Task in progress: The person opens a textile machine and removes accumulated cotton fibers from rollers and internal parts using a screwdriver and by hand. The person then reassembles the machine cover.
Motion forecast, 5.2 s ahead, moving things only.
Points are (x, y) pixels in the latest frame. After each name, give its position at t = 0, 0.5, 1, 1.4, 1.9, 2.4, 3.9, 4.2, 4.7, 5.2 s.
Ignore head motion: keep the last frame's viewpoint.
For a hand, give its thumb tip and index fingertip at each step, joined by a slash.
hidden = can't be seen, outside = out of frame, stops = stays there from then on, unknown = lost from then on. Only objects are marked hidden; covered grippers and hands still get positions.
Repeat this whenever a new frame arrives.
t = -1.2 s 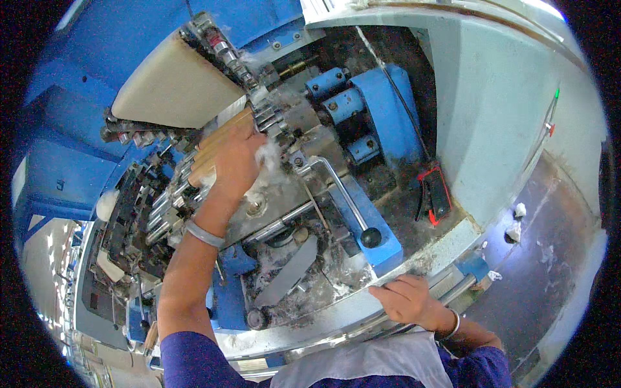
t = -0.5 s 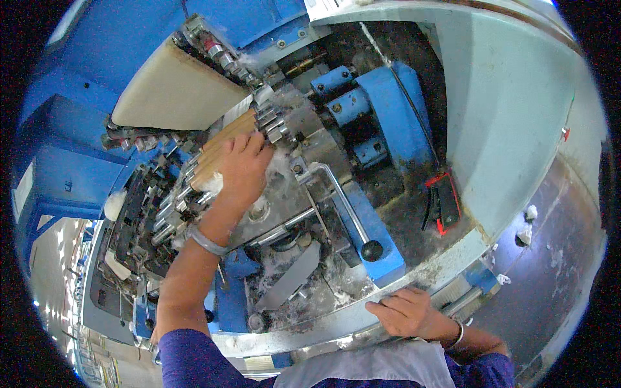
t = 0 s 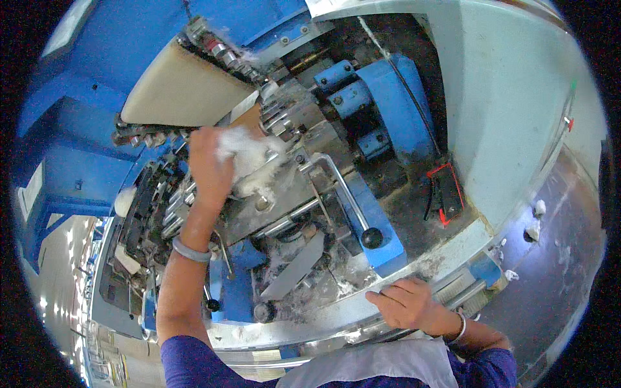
wad of white cotton fibers: (246, 155) (276, 163) (275, 161) (277, 171) (255, 170) (274, 167) (265, 168) (283, 165) (283, 151) (268, 146)
left hand: (234, 155)/(231, 137) (264, 156)/(269, 147) (264, 156)/(272, 143) (274, 160)/(279, 148) (242, 184)/(250, 168) (271, 153)/(274, 145) (260, 169)/(266, 158) (273, 147)/(282, 140) (265, 142)/(267, 129) (257, 151)/(248, 130)
right hand: (383, 305)/(369, 298) (385, 309)/(369, 301) (387, 309)/(369, 301) (385, 310)/(367, 302) (385, 310)/(369, 301) (386, 310)/(370, 302) (387, 308)/(369, 299) (383, 299)/(372, 293) (338, 292)/(345, 285) (340, 278)/(339, 275)

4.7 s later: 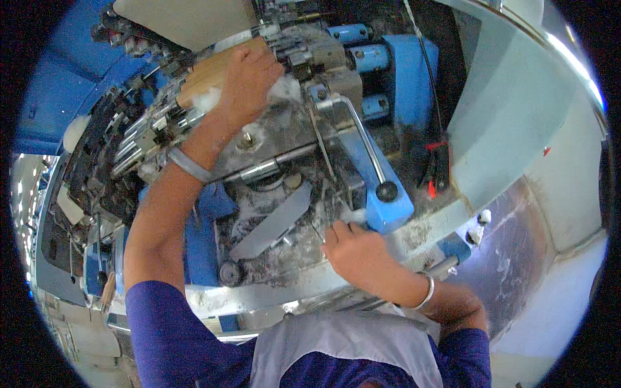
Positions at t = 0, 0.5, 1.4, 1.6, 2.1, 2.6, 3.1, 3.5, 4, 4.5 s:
wad of white cotton fibers: (281, 89) (271, 78) (249, 39) (253, 39) (248, 43) (267, 52) (295, 76) (207, 36) (236, 97) (227, 82)
left hand: (264, 75)/(272, 61) (256, 81)/(255, 55) (232, 50)/(233, 28) (235, 50)/(235, 26) (231, 50)/(222, 34) (256, 62)/(246, 44) (273, 71)/(280, 63) (200, 45)/(196, 19) (213, 108)/(209, 83) (207, 96)/(208, 80)
right hand: (327, 252)/(336, 245) (328, 237)/(327, 233) (305, 172)/(289, 160) (323, 108)/(301, 96) (312, 78)/(308, 73) (330, 179)/(319, 170) (324, 231)/(318, 226) (309, 104)/(300, 82) (270, 76)/(261, 68) (238, 83)/(232, 70)

